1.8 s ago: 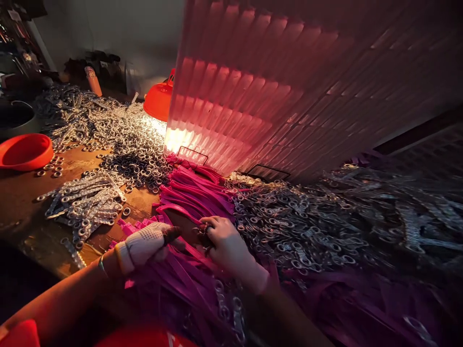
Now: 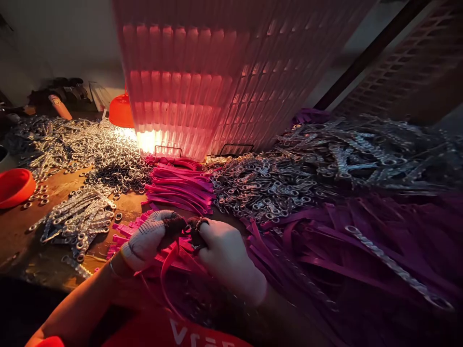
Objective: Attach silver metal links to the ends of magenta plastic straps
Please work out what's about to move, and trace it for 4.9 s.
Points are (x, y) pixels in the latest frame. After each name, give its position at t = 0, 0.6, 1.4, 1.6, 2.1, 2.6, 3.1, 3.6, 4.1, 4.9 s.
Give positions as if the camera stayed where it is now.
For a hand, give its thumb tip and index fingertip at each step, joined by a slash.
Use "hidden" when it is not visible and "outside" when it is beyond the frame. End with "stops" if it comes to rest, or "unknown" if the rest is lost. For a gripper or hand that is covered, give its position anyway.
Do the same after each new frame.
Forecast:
magenta plastic strap: (166, 265) (170, 264) (176, 283) (182, 283) (186, 287) (188, 252) (185, 248) hidden hidden hidden
silver metal link: (190, 229) (200, 228) (201, 239) (200, 246) (204, 243) (220, 250) hidden hidden hidden hidden
silver metal link: hidden hidden hidden hidden hidden hidden (227, 189) (208, 210) (187, 240) (177, 234)
left hand: (185, 221)/(178, 229) (196, 235)/(190, 244) (196, 246)/(194, 254) (195, 255)/(194, 264) (190, 255)/(194, 260) (161, 246)/(162, 251) (176, 219)/(180, 211) (180, 225)/(175, 205) (181, 234)/(182, 222) (170, 220)/(176, 215)
right hand: (203, 239)/(196, 239) (215, 242)/(207, 240) (217, 251)/(209, 249) (209, 261)/(207, 264) (213, 254)/(207, 253) (229, 260)/(221, 260) (229, 196)/(224, 193) (214, 211)/(207, 205) (194, 248)/(182, 228) (193, 242)/(188, 245)

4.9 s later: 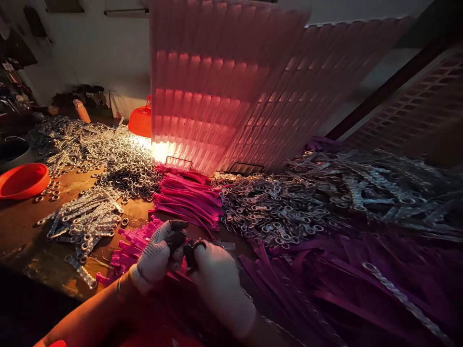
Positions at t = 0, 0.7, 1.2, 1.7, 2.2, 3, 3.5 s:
magenta plastic strap: hidden (169, 193) (206, 253) (195, 276) (192, 275) (192, 275) (188, 282)
silver metal link: (187, 246) (265, 264) (224, 252) (217, 255) (214, 253) (206, 248) (204, 253)
left hand: (181, 231)/(186, 226) (150, 183)/(150, 176) (208, 244)/(207, 258) unknown
right hand: (202, 257)/(197, 259) (269, 276)/(254, 263) (237, 271)/(222, 261) (231, 269)/(223, 274) (230, 270)/(218, 263) (217, 262)/(212, 259) (218, 264)/(209, 262)

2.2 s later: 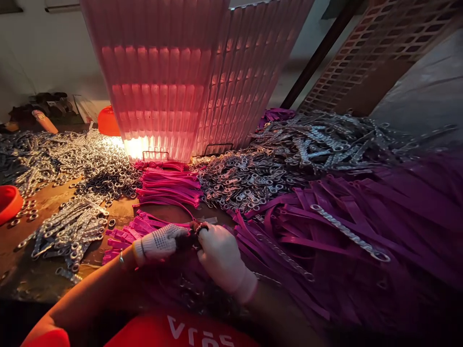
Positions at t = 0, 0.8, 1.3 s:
left hand: (187, 244)/(194, 249) (181, 234)/(181, 243) (178, 242)/(181, 243)
right hand: (209, 242)/(199, 239) (199, 239)/(195, 238) (200, 241)/(193, 241)

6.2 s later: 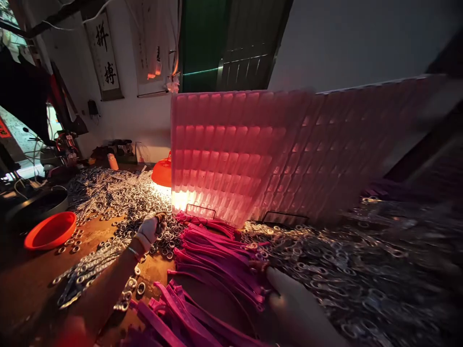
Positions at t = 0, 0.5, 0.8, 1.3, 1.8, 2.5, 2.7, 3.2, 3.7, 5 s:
magenta plastic strap: hidden hidden hidden hidden (219, 281) outside outside (236, 337) outside hidden
silver metal link: (260, 266) (228, 281) (237, 300) (238, 288) (296, 331) (255, 338) outside (257, 345) outside hidden
right hand: (267, 288)/(247, 270) (235, 291)/(226, 266) (245, 305)/(237, 279) (249, 305)/(248, 304) (291, 319)/(277, 310) outside outside outside outside outside

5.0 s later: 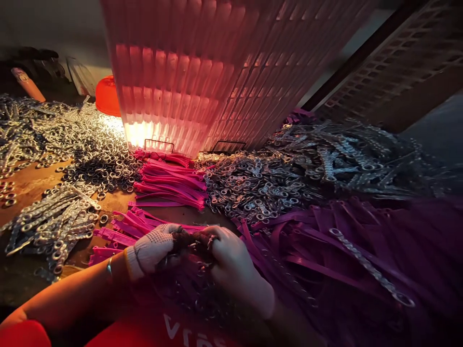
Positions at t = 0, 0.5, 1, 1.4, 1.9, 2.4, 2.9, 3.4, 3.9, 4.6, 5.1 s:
magenta plastic strap: hidden hidden hidden (178, 212) (176, 251) (164, 276) (169, 276) (173, 268) (164, 250) (161, 258) hidden
silver metal link: (192, 242) (195, 241) (201, 212) (204, 215) (218, 291) (193, 236) (194, 232) (197, 238) (211, 260) hidden hidden
silver metal link: hidden hidden hidden hidden hidden hidden hidden hidden hidden (241, 185) (194, 240)
left hand: (194, 243)/(191, 249) (195, 235)/(190, 237) (185, 204)/(179, 211) (184, 208)/(187, 205) (155, 214)/(161, 215) (180, 208)/(177, 220) (191, 246)/(186, 253) (200, 248)/(202, 254) (145, 233)/(142, 234) (182, 231)/(188, 222) (191, 243)/(188, 252)
right hand: (207, 249)/(195, 241) (198, 249)/(197, 252) (209, 220)/(203, 217) (204, 213)/(199, 215) (212, 283)/(211, 286) (200, 251)/(185, 245) (206, 244)/(195, 235) (209, 251)/(201, 252) (230, 268)/(221, 270) (245, 196)/(235, 196) (204, 244)/(188, 230)

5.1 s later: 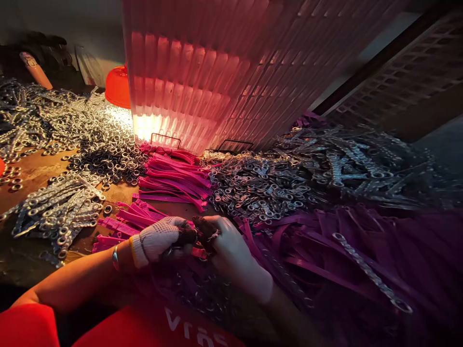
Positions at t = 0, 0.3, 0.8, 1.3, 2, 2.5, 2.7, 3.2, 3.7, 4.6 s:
magenta plastic strap: hidden hidden hidden (179, 223) (183, 247) (180, 261) (180, 255) (179, 258) hidden hidden
silver metal link: (198, 233) (197, 235) (195, 234) (199, 234) (205, 235) (200, 242) (197, 241) (194, 249) hidden hidden
silver metal link: hidden hidden hidden hidden hidden hidden hidden hidden (239, 196) (189, 235)
left hand: (196, 237)/(192, 245) (200, 233)/(195, 239) (203, 220)/(196, 224) (189, 203)/(187, 213) (197, 219)/(190, 230) (187, 247)/(189, 252) (183, 246)/(188, 256) (175, 251)/(182, 260) (167, 206)/(170, 210) (189, 221)/(194, 223)
right hand: (208, 238)/(193, 224) (208, 241)/(195, 225) (203, 238)/(200, 240) unknown

